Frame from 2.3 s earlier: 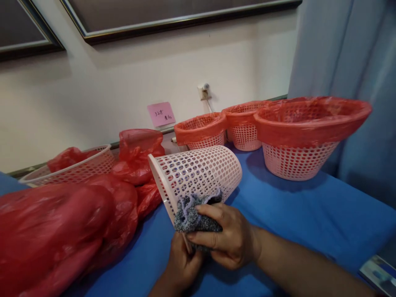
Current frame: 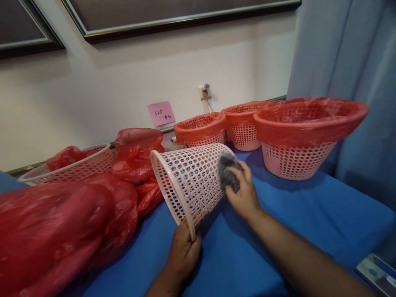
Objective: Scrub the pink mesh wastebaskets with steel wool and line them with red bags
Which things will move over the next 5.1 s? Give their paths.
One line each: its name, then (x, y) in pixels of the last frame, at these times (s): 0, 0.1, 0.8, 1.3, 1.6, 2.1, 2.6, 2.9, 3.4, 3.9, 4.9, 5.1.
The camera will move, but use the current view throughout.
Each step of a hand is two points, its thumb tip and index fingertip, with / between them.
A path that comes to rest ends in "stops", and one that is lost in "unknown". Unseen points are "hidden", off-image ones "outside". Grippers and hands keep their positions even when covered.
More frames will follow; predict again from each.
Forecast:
unlined pink mesh wastebasket: (191, 181) (190, 182) (191, 179) (199, 174) (195, 177) (192, 172) (196, 170) (194, 174) (198, 169) (199, 170) (200, 171) (199, 173)
gray steel wool scrubber: (228, 172) (242, 171) (235, 175) (207, 191) (234, 170) (235, 171) (207, 195) (240, 171) (213, 187) (202, 202) (220, 179) (246, 168)
left hand: (199, 233)/(208, 212) (200, 234)/(209, 212) (197, 226)/(200, 211) (196, 230)/(205, 217) (203, 226)/(208, 209) (200, 206)/(204, 193) (206, 220)/(210, 205) (204, 226)/(214, 207) (199, 212)/(201, 210) unknown
right hand: (230, 186)/(228, 168) (238, 174)/(239, 161) (236, 177)/(234, 164) (217, 211)/(205, 197) (234, 181)/(232, 164) (233, 179)/(232, 165) (219, 211)/(209, 195) (239, 174)/(238, 161) (225, 200)/(214, 185) (215, 220)/(200, 205) (227, 194)/(218, 178) (240, 168)/(251, 158)

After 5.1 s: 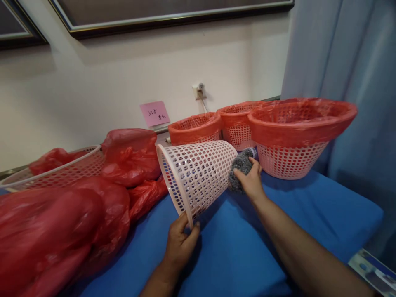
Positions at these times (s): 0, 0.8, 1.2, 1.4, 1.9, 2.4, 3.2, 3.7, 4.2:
unlined pink mesh wastebasket: (194, 176) (197, 167) (190, 178) (199, 172) (194, 165) (190, 178) (190, 176) (192, 179) (194, 169)
gray steel wool scrubber: (241, 169) (199, 195) (228, 168) (195, 207) (203, 195) (237, 168) (215, 179) (240, 167) (206, 191)
left hand: (199, 222)/(202, 209) (198, 229)/(205, 221) (197, 234)/(208, 207) (200, 226)/(202, 215) (202, 226)/(207, 218) (197, 222)/(199, 210) (200, 223)/(207, 213) (196, 225)/(198, 211) (200, 233)/(210, 213)
right hand: (235, 169)/(247, 158) (211, 219)/(197, 206) (229, 183)/(227, 163) (214, 228)/(196, 215) (217, 212)/(206, 193) (234, 174)/(237, 160) (221, 200)/(212, 179) (237, 172)/(241, 159) (219, 212)/(208, 193)

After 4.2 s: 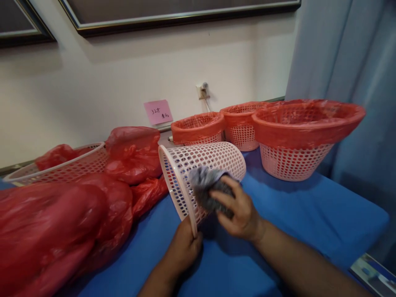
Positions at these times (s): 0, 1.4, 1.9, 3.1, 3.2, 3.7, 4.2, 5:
unlined pink mesh wastebasket: (197, 167) (197, 168) (196, 168) (196, 178) (196, 177) (199, 178) (196, 168) (201, 175)
gray steel wool scrubber: (209, 190) (206, 198) (204, 202) (242, 169) (227, 173) (249, 168) (211, 190) (231, 172)
left hand: (203, 231)/(212, 212) (200, 218)/(202, 212) (205, 226)/(211, 216) (204, 226)/(208, 210) (204, 228)/(212, 211) (204, 232)/(219, 207) (199, 217)/(202, 205) (204, 219)/(212, 210)
right hand: (222, 210)/(212, 192) (220, 214)/(208, 197) (217, 225)/(202, 207) (239, 173)/(247, 160) (229, 191)/(228, 172) (248, 166)/(250, 155) (222, 207)/(212, 188) (234, 184)/(232, 166)

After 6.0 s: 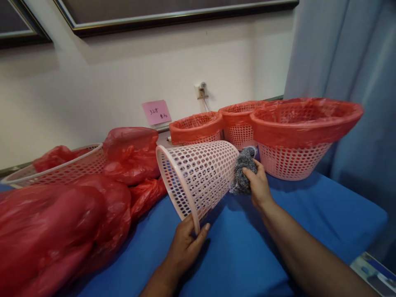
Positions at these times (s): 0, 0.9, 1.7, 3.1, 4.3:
unlined pink mesh wastebasket: (196, 177) (187, 180) (181, 174) (193, 178) (194, 178)
gray steel wool scrubber: (244, 171) (230, 168) (199, 189) (239, 162) (235, 162)
left hand: (208, 224)/(211, 206) (195, 230)/(197, 207) (197, 221)/(199, 200) (190, 213)/(195, 204) (199, 216)/(203, 205)
right hand: (244, 167)/(251, 158) (226, 178)/(234, 158) (208, 208)/(195, 195) (236, 168)/(236, 156) (235, 172)/(231, 159)

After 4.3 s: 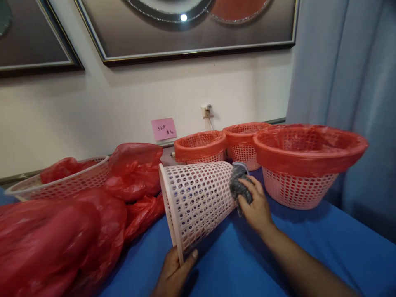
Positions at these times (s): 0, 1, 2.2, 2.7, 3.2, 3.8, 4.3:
unlined pink mesh wastebasket: (197, 200) (199, 195) (195, 191) (195, 200) (195, 193) (196, 193) (198, 191)
gray steel wool scrubber: (240, 186) (203, 238) (210, 219) (247, 188) (210, 215) (202, 226) (203, 228)
left hand: (200, 248)/(204, 233) (208, 258)/(211, 239) (204, 251)/(211, 241) (203, 252)/(208, 239) (196, 247)/(202, 237) (201, 253)/(209, 242) (206, 254)/(211, 239)
right hand: (240, 198)/(236, 183) (218, 270)/(199, 256) (221, 240)/(207, 223) (245, 191)/(245, 178) (224, 235)/(210, 221) (220, 248)/(204, 235) (221, 256)/(202, 242)

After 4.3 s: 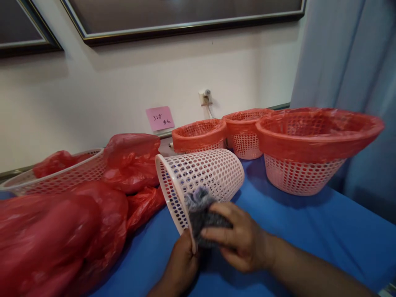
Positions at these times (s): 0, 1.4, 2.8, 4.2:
unlined pink mesh wastebasket: (197, 181) (198, 186) (196, 182) (194, 190)
gray steel wool scrubber: (204, 219) (205, 225) (215, 204) (239, 177)
right hand: (223, 245)/(203, 233) (227, 247)/(206, 237) (233, 219)/(220, 204) (241, 190)/(237, 176)

